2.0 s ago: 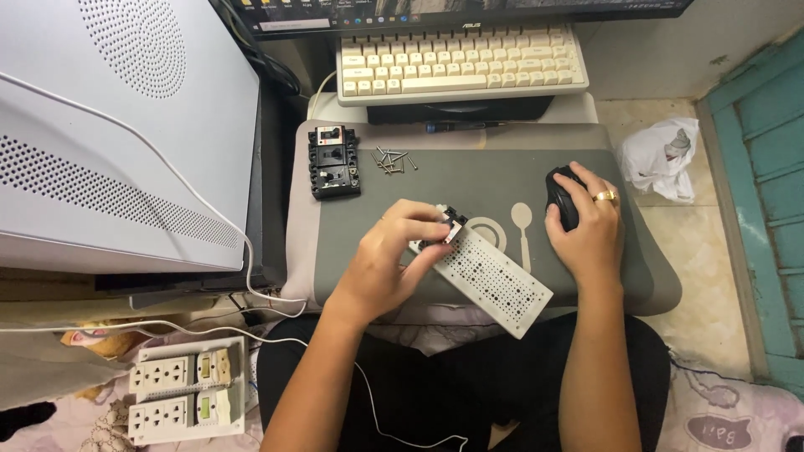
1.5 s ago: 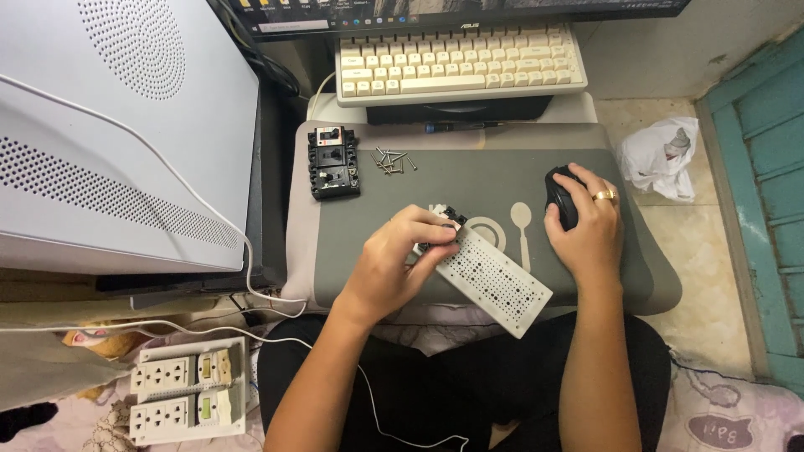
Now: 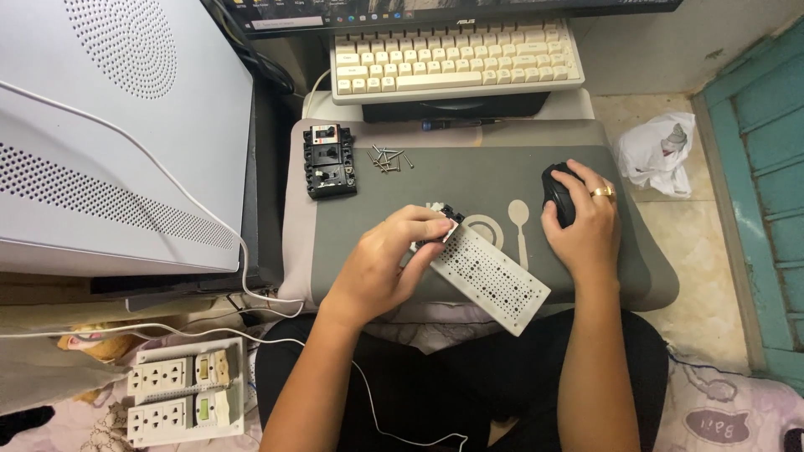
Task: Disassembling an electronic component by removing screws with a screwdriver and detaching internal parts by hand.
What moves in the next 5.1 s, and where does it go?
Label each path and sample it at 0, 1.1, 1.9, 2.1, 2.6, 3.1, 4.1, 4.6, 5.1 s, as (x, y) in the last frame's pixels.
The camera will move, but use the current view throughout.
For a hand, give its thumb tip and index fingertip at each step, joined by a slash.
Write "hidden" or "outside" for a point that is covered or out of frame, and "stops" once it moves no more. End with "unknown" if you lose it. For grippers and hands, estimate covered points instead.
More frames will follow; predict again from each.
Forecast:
left hand: (443, 240)/(452, 223) (446, 241)/(438, 232) (442, 238)/(433, 230) (433, 234)/(433, 222) (439, 239)/(432, 226) (435, 234)/(437, 219) (434, 235)/(433, 227) (432, 233)/(435, 217) (434, 236)/(435, 217)
right hand: (550, 204)/(554, 176) (553, 202)/(558, 175) (554, 202)/(559, 175) (554, 202)/(559, 175) (554, 203)/(558, 175) (554, 203)/(557, 176) (551, 205)/(553, 178) (553, 203)/(557, 176) (491, 235)/(501, 193)

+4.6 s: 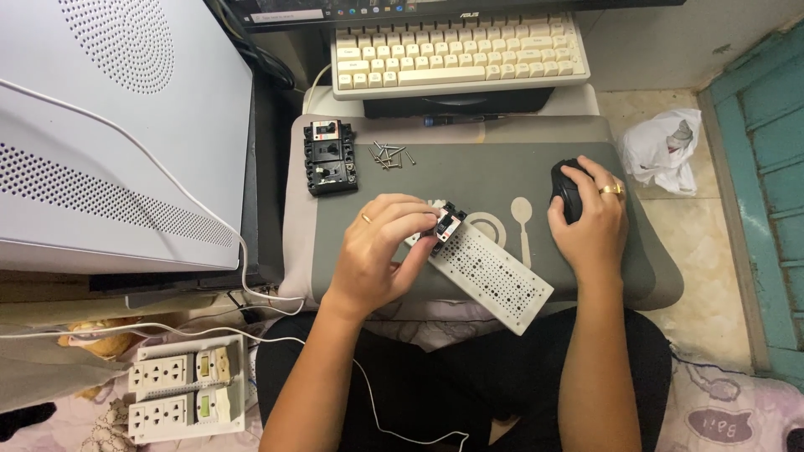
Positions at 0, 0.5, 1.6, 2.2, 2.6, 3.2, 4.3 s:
black-handled screwdriver: (428, 232) (429, 233) (425, 231) (408, 228) (399, 223) (394, 223) (321, 210)
white perforated plastic plate: (485, 270) (485, 270) (489, 255) (469, 302) stops
left hand: (437, 229)/(440, 213) (439, 233)/(440, 213) (430, 237)/(431, 216) (414, 231)/(399, 216) (405, 226)/(385, 212) (401, 226)/(380, 213) (310, 221)/(273, 206)
right hand: (559, 199)/(563, 172) (496, 231)/(506, 189) (435, 249)/(431, 216) (439, 243)/(435, 229) (440, 241)/(436, 239) (440, 240)/(439, 242) (421, 173)/(428, 172)

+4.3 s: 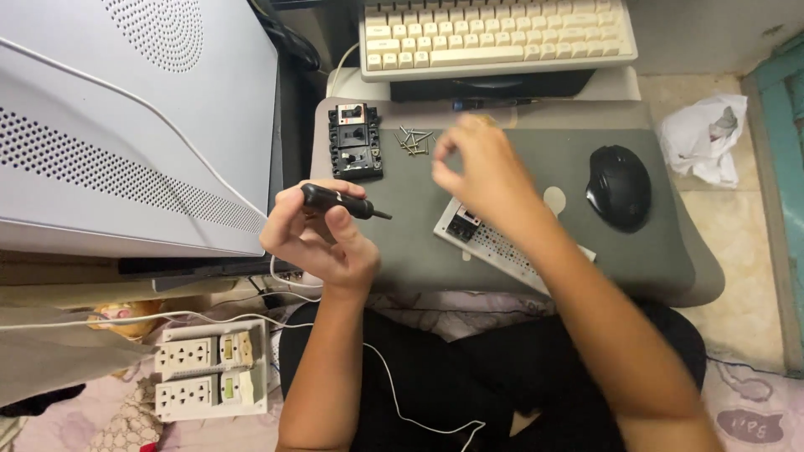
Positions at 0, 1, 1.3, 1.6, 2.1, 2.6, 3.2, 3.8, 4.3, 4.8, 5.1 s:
black-handled screwdriver: (343, 202) (365, 201) (366, 203) (417, 183) (437, 186) (443, 212) (471, 219) (478, 222) stops
small black-and-white circuit breaker: (466, 222) (463, 219) (474, 210) (487, 203) (502, 217) (475, 225) (477, 225) (481, 236) stops
left hand: (332, 213)/(295, 197) (366, 204)/(342, 187) (367, 202)/(346, 186) (403, 207)/(438, 189) (430, 221)/(456, 195) (459, 214)/(437, 189) (481, 220)/(476, 193) (485, 225)/(496, 197) (488, 216)/(489, 193) (486, 212)/(482, 196) (485, 218)/(490, 203)
right hand: (440, 166)/(447, 166) (467, 246)/(460, 201) (463, 220)/(472, 187) (479, 203)/(482, 180) (488, 246)/(490, 190) (453, 255)/(466, 192) (458, 250)/(463, 190) (458, 251)/(457, 198) stops

